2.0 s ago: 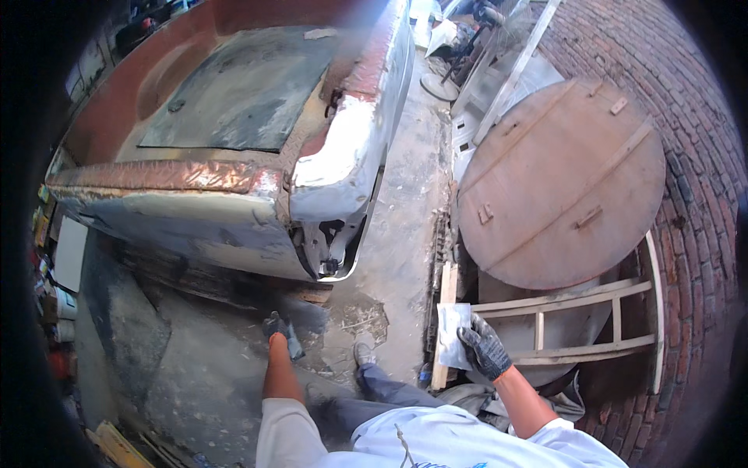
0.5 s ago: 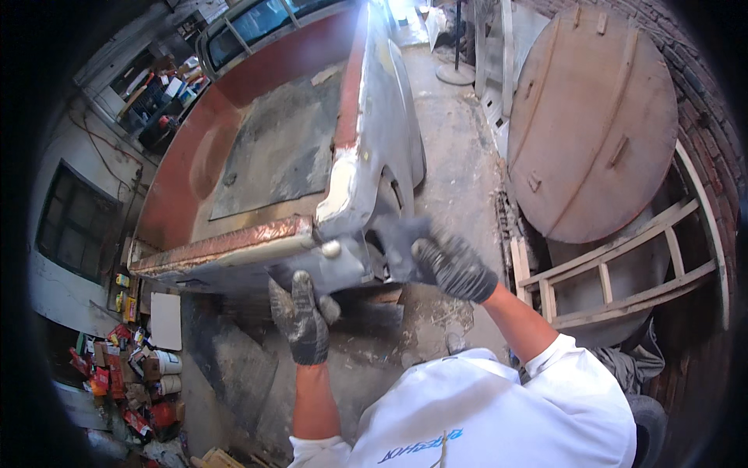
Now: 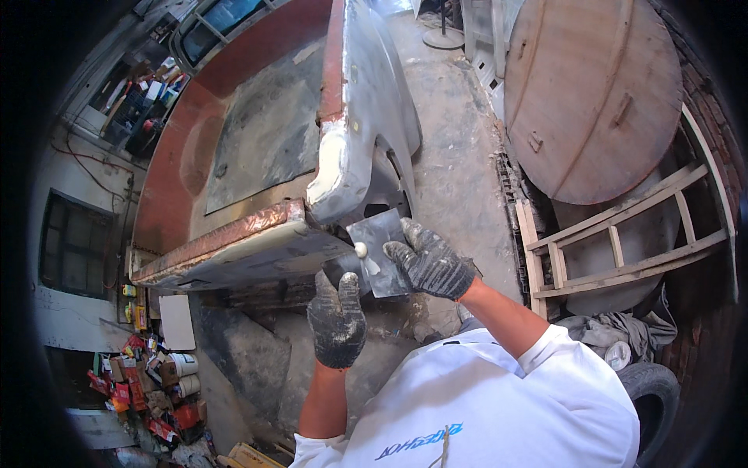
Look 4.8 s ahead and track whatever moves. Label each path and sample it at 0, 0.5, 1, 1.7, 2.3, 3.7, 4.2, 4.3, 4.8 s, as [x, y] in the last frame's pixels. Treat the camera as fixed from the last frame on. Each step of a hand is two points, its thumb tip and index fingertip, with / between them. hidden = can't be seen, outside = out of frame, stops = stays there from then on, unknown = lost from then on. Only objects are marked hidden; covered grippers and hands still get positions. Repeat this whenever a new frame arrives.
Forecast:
rectangular metal filler spreader: [381, 252] [375, 178] [337, 209] [341, 209] [356, 213] [343, 199] [379, 163] [366, 163] [332, 203]
wide putty knife with black grip: [345, 270] [340, 327] [337, 326] [338, 320] [335, 329] [334, 321] [329, 319] stops
left hand: [353, 280]/[332, 265] [320, 335]/[317, 324] [315, 334]/[309, 320] [318, 327]/[308, 315] [314, 337]/[307, 323] [314, 327]/[308, 313] [309, 324]/[303, 313] [310, 326]/[305, 314] [308, 320]/[303, 308]
right hand: [392, 260]/[389, 242] [392, 189]/[383, 171] [356, 226]/[338, 198] [377, 226]/[358, 199] [367, 230]/[359, 199] [353, 227]/[351, 194] [389, 182]/[380, 158] [381, 173]/[369, 148] [349, 228]/[342, 197]

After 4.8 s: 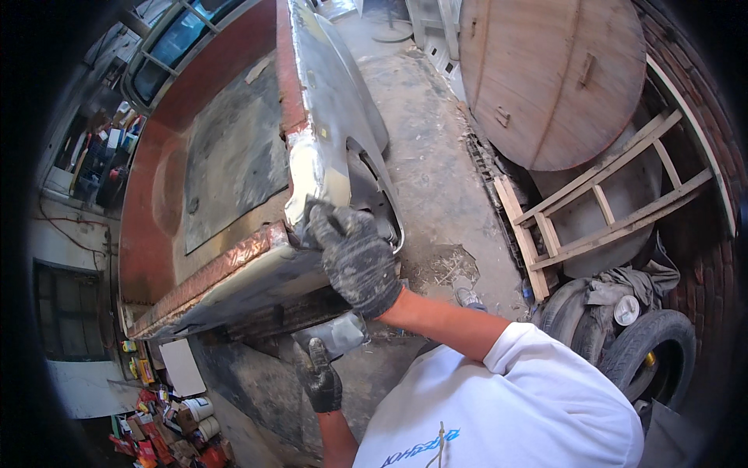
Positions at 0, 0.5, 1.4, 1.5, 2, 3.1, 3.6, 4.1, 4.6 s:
rectangular metal filler spreader: [313, 219] [373, 186] [376, 205] [372, 172] [336, 186] [329, 185] [355, 302] [336, 336] [385, 170]
wide putty knife with black grip: [333, 336] [331, 347] [347, 345] [353, 341] [337, 339] [311, 353] [331, 348] [310, 343] [297, 341]
left hand: [314, 344]/[305, 332] [313, 357]/[301, 346] [328, 354]/[318, 345] [335, 352]/[327, 343] [320, 343]/[312, 332] [293, 357]/[289, 344] [302, 347]/[297, 324] [280, 338]/[273, 320] [267, 350]/[260, 330]
right hand: [337, 242]/[323, 211] [380, 193]/[373, 190] [390, 212]/[371, 190] [391, 192]/[373, 168] [353, 203]/[339, 175] [340, 189]/[327, 171] [371, 309]/[367, 289] [366, 348]/[347, 338] [390, 180]/[403, 164]

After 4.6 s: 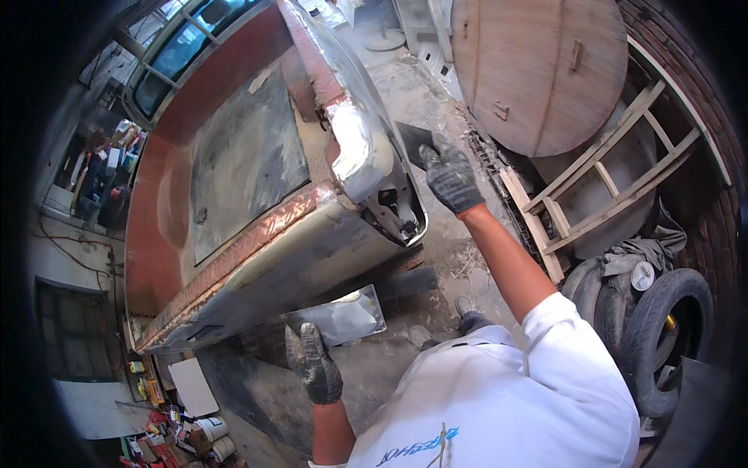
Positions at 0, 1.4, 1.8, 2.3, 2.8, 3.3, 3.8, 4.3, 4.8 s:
rectangular metal filler spreader: [416, 144] [377, 127] [379, 142] [364, 177] [407, 231] [417, 137] [401, 159] [449, 234] [430, 239]
wide putty knife with black grip: [339, 318] [344, 333] [347, 328] [333, 324] [357, 307] [361, 293] [373, 319] [398, 288] [384, 271]
left hand: [306, 329]/[296, 311] [314, 347]/[295, 327] [315, 339]/[298, 322] [301, 333]/[287, 315] [321, 304]/[314, 284] [326, 304]/[307, 287] [339, 334]/[316, 321] [365, 289]/[341, 278] [371, 295]/[344, 284]
right hand: [423, 151]/[432, 139] [393, 132]/[381, 119] [392, 153]/[380, 131] [377, 206]/[376, 167] [420, 243]/[409, 220] [431, 157]/[409, 139] [423, 156]/[401, 144] [473, 248]/[447, 236] [443, 232]/[437, 221]

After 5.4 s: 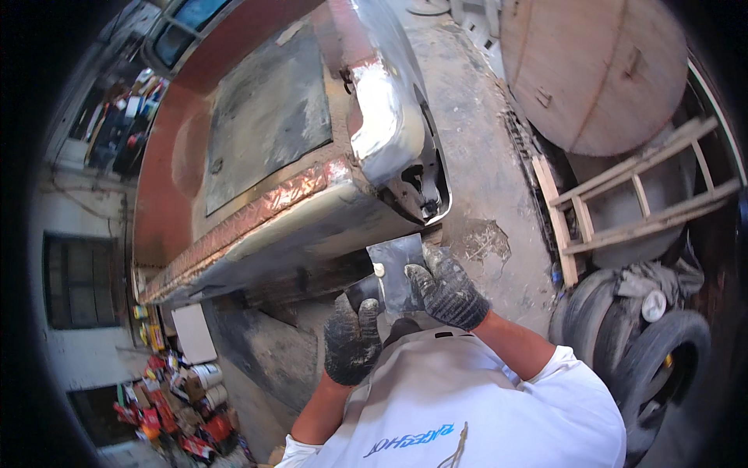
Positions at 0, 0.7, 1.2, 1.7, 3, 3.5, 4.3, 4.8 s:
rectangular metal filler spreader: [397, 273] [363, 254] [344, 230] [350, 244] [334, 221] [355, 265] [312, 313] [362, 234]
wide putty knife with black grip: [362, 292] [300, 327] [293, 336] [298, 339] [299, 338] [283, 324] [268, 321] [260, 319]
left hand: [373, 308]/[363, 290] [285, 327]/[285, 313] [276, 333]/[279, 323] [283, 335]/[286, 325] [284, 334]/[284, 321] [256, 322]/[260, 306] [257, 329]/[253, 315] [247, 314]/[248, 304]
right hand: [409, 278]/[410, 262] [369, 257]/[381, 250] [336, 221]/[365, 219] [359, 239]/[366, 241] [326, 218]/[349, 216] [359, 273]/[368, 268] [322, 314]/[328, 304] [370, 232]/[380, 227]

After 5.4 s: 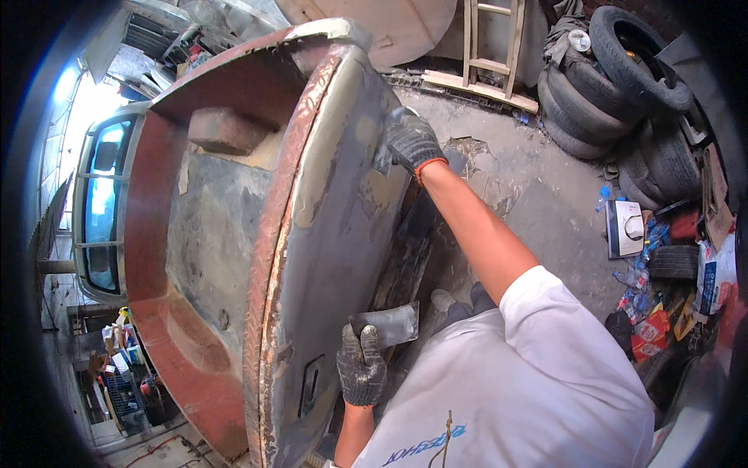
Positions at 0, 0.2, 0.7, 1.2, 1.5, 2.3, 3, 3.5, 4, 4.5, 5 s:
rectangular metal filler spreader: [390, 138] [377, 114] [373, 189] [352, 223] [367, 186] [371, 193] [381, 220] [355, 241] [441, 343] [454, 370] [460, 462]
wide putty knife with black grip: [387, 325] [386, 327] [373, 340] [363, 343] [366, 344] [366, 344] [367, 343] [372, 361] [436, 392] [493, 433] outside
left hand: [370, 332]/[357, 322] [370, 332]/[357, 323] [360, 346]/[345, 333] [346, 347]/[336, 337] [350, 346]/[341, 338] [351, 345]/[341, 336] [354, 345]/[347, 340] [365, 368]/[357, 359] [418, 405]/[417, 393] [466, 445]/[470, 434] outside
right hand: [387, 122]/[392, 123] [371, 114]/[377, 114] [379, 204]/[382, 196] [362, 230]/[362, 219] [373, 198]/[374, 187] [374, 213]/[377, 199] [379, 238]/[375, 217] [367, 263]/[355, 246] [459, 343]/[450, 338] [448, 370]/[450, 369] [452, 460]/[442, 454]

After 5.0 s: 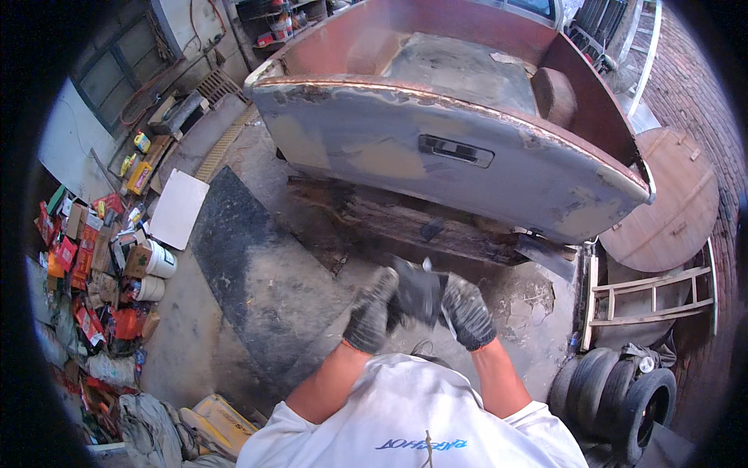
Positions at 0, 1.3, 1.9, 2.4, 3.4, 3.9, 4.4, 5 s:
rectangular metal filler spreader: [423, 295] [467, 304] [509, 325] [550, 341] [620, 315] [638, 313] [590, 314] [613, 274]
wide putty knife with black grip: [401, 292] [394, 311] [471, 318] [517, 359] [615, 285] [601, 307] [582, 296] [560, 283]
left hand: [389, 274]/[401, 269] [387, 328]/[390, 317] [471, 341]/[472, 330] [517, 367]/[513, 368] [618, 281]/[613, 276] [601, 301]/[597, 300] [583, 295]/[575, 286] [562, 283]/[551, 270]
right hand: [441, 282]/[436, 272] [462, 313]/[474, 303] [509, 339]/[519, 329] [546, 348]/[562, 342] [618, 325]/[623, 317] [642, 319]/[643, 315] [592, 320]/[591, 315] [613, 283]/[609, 283]

